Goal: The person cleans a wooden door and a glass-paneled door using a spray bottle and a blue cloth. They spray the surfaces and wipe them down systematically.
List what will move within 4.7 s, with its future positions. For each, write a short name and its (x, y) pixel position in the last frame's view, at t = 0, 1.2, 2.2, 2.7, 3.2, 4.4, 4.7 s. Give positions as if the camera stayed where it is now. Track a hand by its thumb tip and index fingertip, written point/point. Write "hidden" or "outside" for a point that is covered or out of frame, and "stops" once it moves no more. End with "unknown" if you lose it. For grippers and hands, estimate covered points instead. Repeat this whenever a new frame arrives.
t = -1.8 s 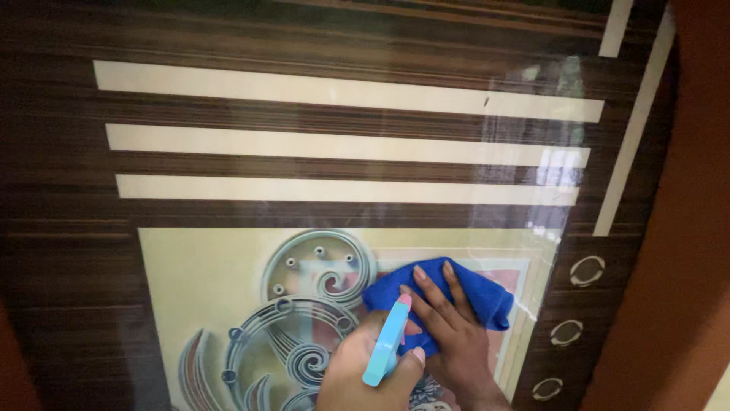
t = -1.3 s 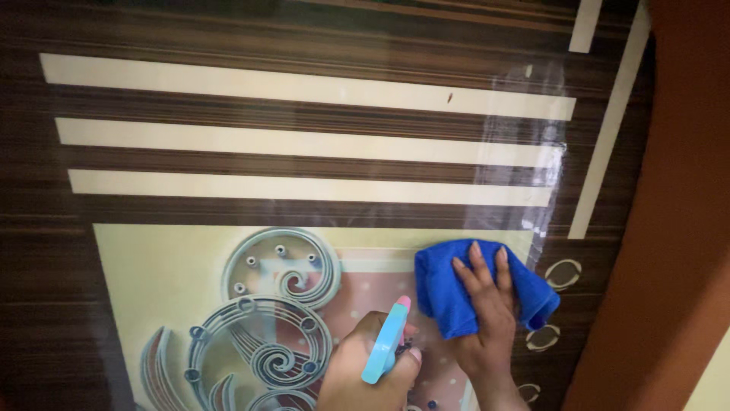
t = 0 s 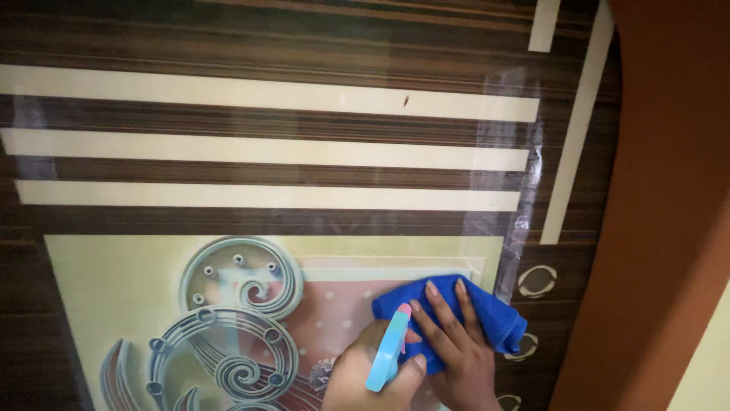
spray bottle with blue trigger head: (389, 351) (431, 359) (391, 373) (379, 383) (360, 395) outside outside
blue cloth: (448, 320) (548, 300) (481, 349) (504, 346) (476, 352) (413, 376) (455, 376)
left hand: (419, 363)/(410, 326) (450, 376)/(446, 358) (421, 388)/(408, 355) (396, 398)/(396, 368) (377, 410)/(381, 360) outside/(321, 374) outside/(341, 374)
right hand: (423, 341)/(414, 303) (536, 301)/(541, 270) (450, 362)/(460, 327) (482, 346)/(503, 319) (446, 351)/(480, 321) (388, 379)/(408, 347) (437, 378)/(469, 348)

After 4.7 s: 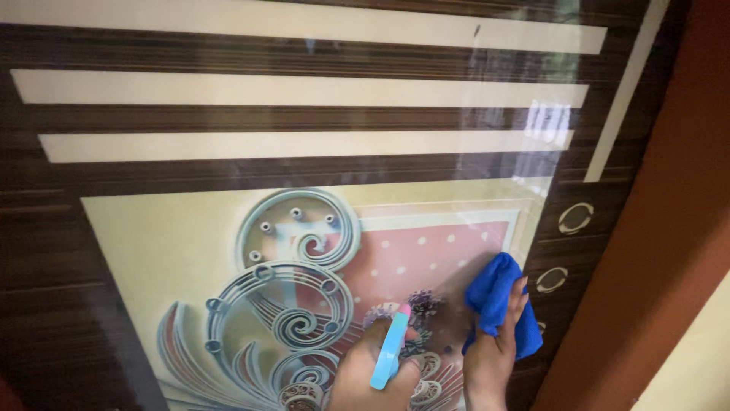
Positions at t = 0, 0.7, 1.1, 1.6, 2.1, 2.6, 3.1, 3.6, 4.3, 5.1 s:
spray bottle with blue trigger head: (390, 351) (434, 349) (415, 352) (362, 355) (329, 360) (313, 362) (308, 372) (281, 387) (218, 400) (229, 405)
blue cloth: (502, 306) (525, 301) (501, 305) (440, 306) (397, 320) (409, 329) (421, 323) (386, 331) (308, 348) (354, 360)
left hand: (412, 361)/(406, 312) (445, 357)/(446, 330) (438, 361)/(428, 327) (379, 367)/(380, 339) (352, 371)/(349, 334) (344, 363)/(332, 340) (324, 383)/(322, 354) (297, 400)/(301, 368) (241, 407)/(239, 375) outside/(256, 381)
right hand: (484, 310)/(513, 281) (507, 303)/(525, 276) (478, 314)/(498, 279) (416, 313)/(433, 280) (372, 340)/(370, 301) (387, 339)/(401, 306) (410, 332)/(428, 303) (367, 349)/(391, 308) (285, 368)/(293, 324) (341, 389)/(358, 338)

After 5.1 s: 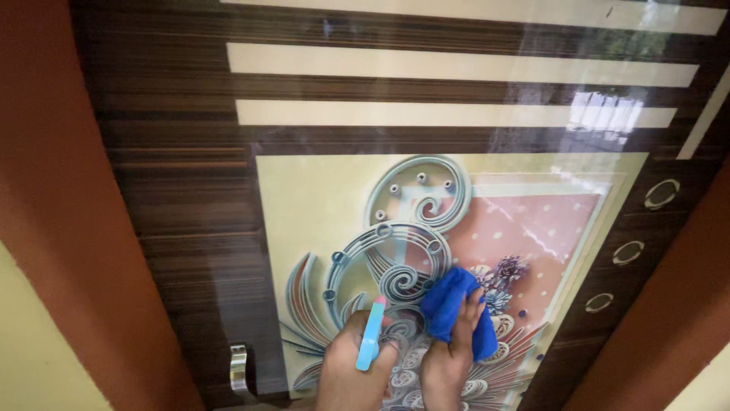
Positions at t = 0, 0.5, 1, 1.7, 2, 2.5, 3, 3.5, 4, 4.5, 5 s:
spray bottle with blue trigger head: (371, 337) (414, 333) (427, 334) (379, 339) (344, 341) (307, 345) (306, 348) (320, 357) (311, 356) (288, 362) (287, 360)
blue cloth: (457, 312) (503, 297) (512, 295) (464, 296) (433, 299) (387, 310) (395, 320) (431, 309) (398, 315) (358, 326) (372, 336)
left hand: (394, 345)/(388, 319) (437, 343)/(425, 320) (449, 343)/(439, 315) (402, 346)/(395, 318) (366, 351)/(361, 320) (329, 348)/(322, 319) (326, 355)/(321, 327) (335, 366)/(331, 339) (322, 363)/(322, 328) (304, 367)/(304, 339) (303, 367)/(303, 342)
right hand: (445, 336)/(462, 293) (496, 309)/(525, 282) (501, 305)/(519, 274) (448, 317)/(469, 275) (419, 317)/(435, 276) (371, 332)/(372, 287) (382, 343)/(382, 298) (426, 318)/(451, 295) (388, 343)/(405, 297) (342, 358)/(338, 305) (361, 368)/(347, 319)

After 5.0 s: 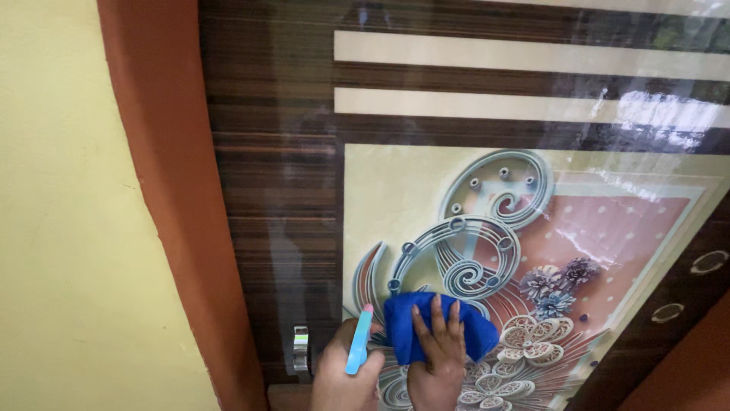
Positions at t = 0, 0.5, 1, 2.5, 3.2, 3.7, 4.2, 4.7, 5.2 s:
spray bottle with blue trigger head: (359, 344) (369, 353) (364, 359) (342, 358) (343, 371) (326, 370) (317, 368) (320, 371) (322, 375)
blue cloth: (438, 326) (471, 326) (460, 326) (422, 353) (439, 343) (401, 346) (381, 353) (400, 361) (429, 351)
left hand: (376, 352)/(373, 327) (386, 364)/(383, 340) (379, 369)/(377, 347) (358, 365)/(353, 336) (357, 382)/(353, 362) (339, 378)/(334, 354) (333, 375)/(328, 353) (335, 377)/(328, 349) (334, 383)/(329, 365)
right hand: (425, 357)/(414, 308) (465, 342)/(486, 310) (450, 350)/(468, 310) (412, 379)/(407, 335) (428, 365)/(445, 328) (383, 370)/(392, 326) (368, 382)/(350, 340) (389, 388)/(384, 343) (421, 376)/(434, 336)

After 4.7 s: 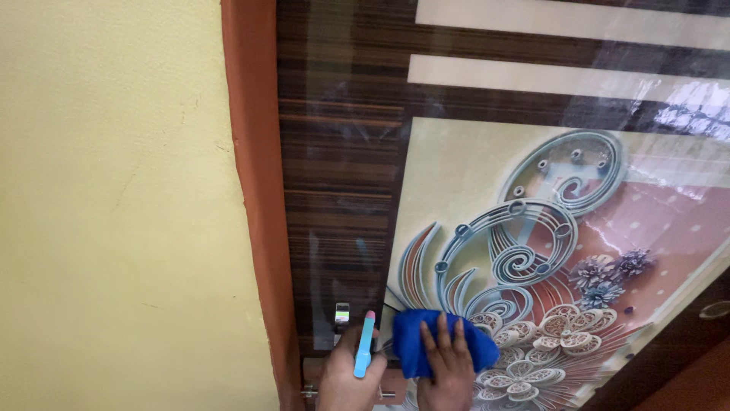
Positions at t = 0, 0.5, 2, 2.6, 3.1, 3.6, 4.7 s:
spray bottle with blue trigger head: (364, 347) (363, 352) (349, 351) (342, 358) (328, 355) (322, 357) (334, 375)
blue cloth: (441, 342) (473, 334) (412, 347) (439, 341) (398, 319) (370, 323) (438, 324)
left hand: (379, 354)/(371, 327) (376, 360)/(370, 342) (363, 361)/(358, 337) (356, 366)/(349, 337) (345, 358)/(336, 338) (340, 358)/(335, 335) (348, 358)/(339, 334)
right hand: (429, 367)/(425, 324) (462, 358)/(479, 319) (402, 367)/(381, 335) (428, 367)/(437, 322) (388, 348)/(377, 299) (350, 345)/(339, 309) (432, 333)/(426, 302)

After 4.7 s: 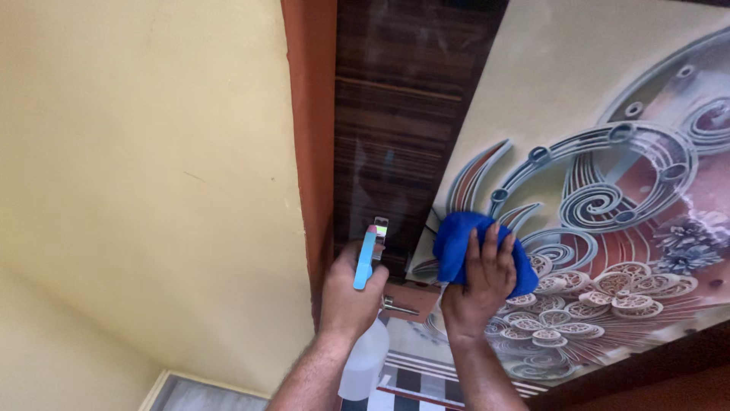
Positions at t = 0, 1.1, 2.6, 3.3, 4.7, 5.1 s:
spray bottle with blue trigger head: (365, 280) (353, 276) (486, 303) (545, 304) (611, 321) (587, 314)
blue cloth: (481, 253) (404, 241) (569, 277) (554, 270) (683, 294) (628, 284)
left hand: (381, 267)/(375, 243) (370, 261)/(365, 235) (504, 299)/(496, 281) (568, 296)/(558, 270) (638, 325)/(623, 300) (611, 316)/(605, 291)
right hand: (472, 262)/(473, 229) (376, 258)/(372, 227) (547, 284)/(553, 253) (525, 292)/(514, 267) (657, 316)/(690, 273) (586, 291)/(620, 261)

